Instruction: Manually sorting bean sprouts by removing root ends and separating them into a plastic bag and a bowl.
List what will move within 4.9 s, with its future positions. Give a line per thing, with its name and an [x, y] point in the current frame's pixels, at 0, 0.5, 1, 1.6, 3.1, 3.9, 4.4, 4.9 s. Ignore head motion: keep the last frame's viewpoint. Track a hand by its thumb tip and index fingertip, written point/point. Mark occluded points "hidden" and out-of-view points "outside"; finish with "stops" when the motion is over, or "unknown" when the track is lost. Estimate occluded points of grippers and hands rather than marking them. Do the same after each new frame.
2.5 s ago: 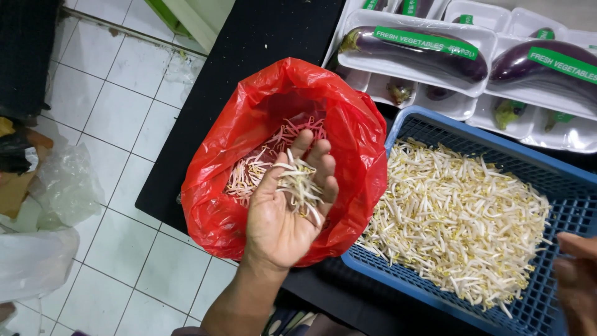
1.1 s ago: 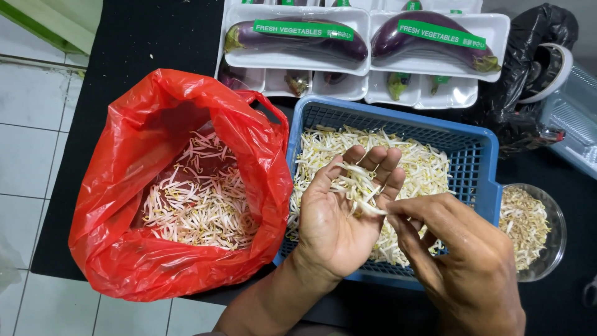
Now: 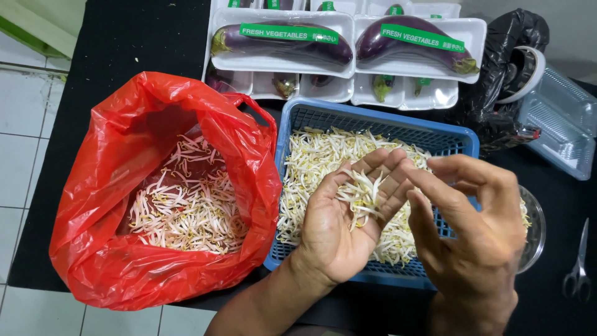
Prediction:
handful of bean sprouts: [362, 196] [366, 201] [386, 229] [377, 223] [402, 243] [400, 240] stops
left hand: [352, 168]/[387, 153] [360, 173]/[391, 157] [401, 197]/[409, 210] [385, 180]/[399, 210] [419, 213]/[436, 210] [422, 270]/[427, 276] [435, 234]/[435, 236] [432, 232]/[425, 243]
right hand: [412, 186]/[412, 165] [408, 201]/[409, 192] [420, 192]/[429, 195] [456, 203]/[450, 210] [427, 228]/[427, 225] [413, 244]/[415, 239] [445, 230]/[449, 226] [442, 229]/[439, 233]

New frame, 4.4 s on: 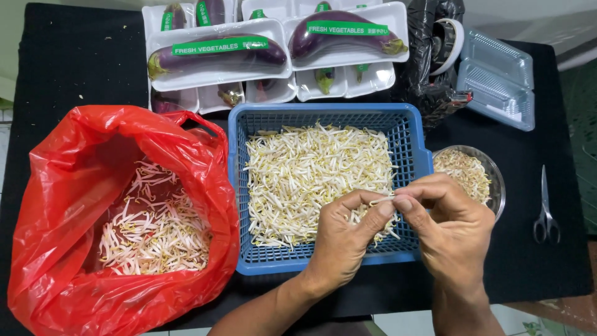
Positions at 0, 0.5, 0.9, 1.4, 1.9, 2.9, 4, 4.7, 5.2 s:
handful of bean sprouts: [359, 217] [360, 215] [359, 221] [362, 222] [358, 222] [358, 219] [358, 225] [365, 233] [353, 227]
left hand: [390, 205]/[392, 207] [390, 204]/[386, 216] [346, 180]/[395, 189] [353, 187]/[376, 189] [360, 192]/[382, 193] [347, 186]/[388, 186] [360, 193]/[382, 201] [372, 200]/[385, 216] [356, 190]/[369, 206]
right hand: [397, 199]/[400, 195] [397, 199]/[396, 204] [474, 188]/[486, 169] [372, 216]/[364, 190] [396, 217]/[394, 206] [451, 205]/[451, 193] [393, 191]/[396, 188] [387, 198]/[393, 198] [443, 183]/[435, 193]

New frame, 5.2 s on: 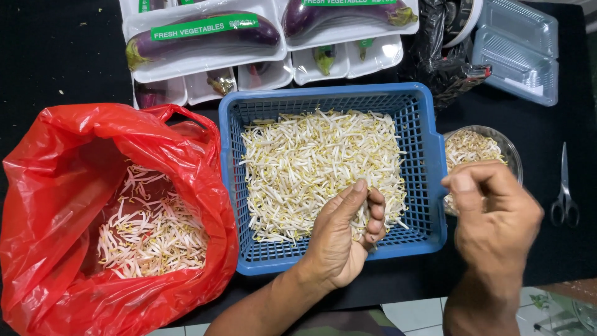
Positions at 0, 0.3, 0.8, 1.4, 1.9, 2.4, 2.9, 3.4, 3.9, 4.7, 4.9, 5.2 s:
handful of bean sprouts: [360, 222] [362, 223] [367, 226] [365, 230] [362, 226] [353, 221] [365, 218] [363, 219] [362, 222] [360, 223] [357, 214] [350, 207]
left hand: [363, 182]/[377, 198] [366, 183]/[385, 200] [369, 188]/[386, 204] [378, 195]/[389, 205] [374, 192]/[376, 199] [351, 180]/[383, 179] [363, 184]/[402, 180] [359, 187]/[391, 184] [357, 186]/[389, 191] [364, 184]/[380, 193] [345, 179]/[387, 176] [337, 176]/[370, 165]
right hand: [460, 173]/[450, 184] [429, 205]/[426, 193] [386, 196]/[383, 193] [394, 177]/[385, 168] [388, 196]/[389, 185] [440, 189]/[446, 184] [409, 212]/[415, 196] [386, 207]/[387, 202] [398, 199]/[403, 204] [434, 191]/[436, 192] [470, 182]/[480, 175] [378, 262]/[387, 230]

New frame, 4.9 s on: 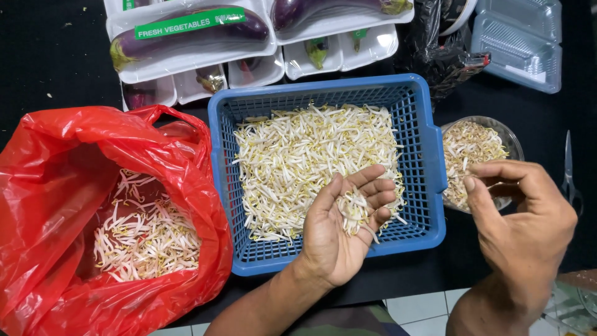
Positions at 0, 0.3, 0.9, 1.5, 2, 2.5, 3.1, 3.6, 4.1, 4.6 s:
handful of bean sprouts: [353, 209] [345, 203] [358, 232] [361, 225] [356, 208] [362, 212] [351, 211] [347, 204] [356, 217] [361, 215]
left hand: [339, 175]/[382, 170] [331, 171]/[365, 159] [382, 208]/[388, 194] [379, 197]/[376, 192] [337, 168]/[391, 162] [356, 177]/[398, 164] [347, 181]/[373, 170] [374, 195]/[371, 185] [358, 184]/[366, 189] [340, 175]/[390, 158]
right hand: [468, 173]/[478, 166] [374, 258]/[382, 226] [395, 212]/[402, 205] [386, 188]/[396, 190] [488, 172]/[483, 164] [381, 211]/[383, 204] [387, 202]/[391, 197] [380, 188]/[385, 186] [376, 200]/[382, 203] [385, 223]/[389, 207]

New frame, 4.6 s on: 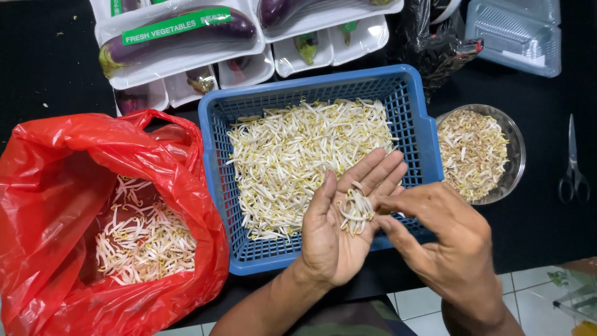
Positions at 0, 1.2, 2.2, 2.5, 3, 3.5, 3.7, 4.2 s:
handful of bean sprouts: [355, 210] [357, 222] [348, 210] [345, 208] [344, 211] [342, 216] [339, 211] [344, 204]
left hand: [332, 171]/[383, 152] [368, 185]/[375, 193] [331, 166]/[386, 152] [322, 166]/[377, 147] [329, 175]/[369, 149] [352, 185]/[355, 181] [355, 185]/[352, 181] [333, 164]/[344, 169]
right hand: [378, 218]/[382, 201] [390, 196]/[393, 202] [357, 189]/[361, 187] [455, 159]/[473, 142] [363, 205]/[364, 201] [361, 191]/[365, 184] [361, 190]/[365, 186] [481, 150]/[481, 144]

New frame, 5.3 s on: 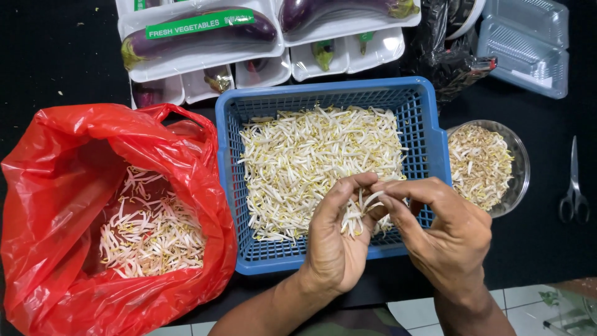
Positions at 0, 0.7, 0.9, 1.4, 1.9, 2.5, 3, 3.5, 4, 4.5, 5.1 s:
handful of bean sprouts: [354, 216] [350, 211] [363, 224] [354, 213] [351, 212] [360, 213] [355, 217] [353, 219] [359, 230] [352, 217] [368, 236]
left hand: [348, 186]/[373, 179] [378, 199]/[373, 198] [395, 220]/[397, 215] [382, 202]/[379, 196] [375, 197]/[376, 194] [329, 172]/[385, 161] [329, 179]/[377, 155] [357, 192]/[371, 167] [367, 198]/[367, 189] [333, 175]/[377, 166] [339, 177]/[408, 173]
right hand: [378, 201]/[387, 189] [408, 196]/[403, 185] [395, 210]/[384, 208] [392, 202]/[397, 194] [385, 203]/[390, 201] [474, 180]/[475, 168] [368, 208]/[374, 211] [379, 196]/[380, 193] [374, 200]/[383, 193] [486, 188]/[477, 197] [367, 226]/[360, 205]

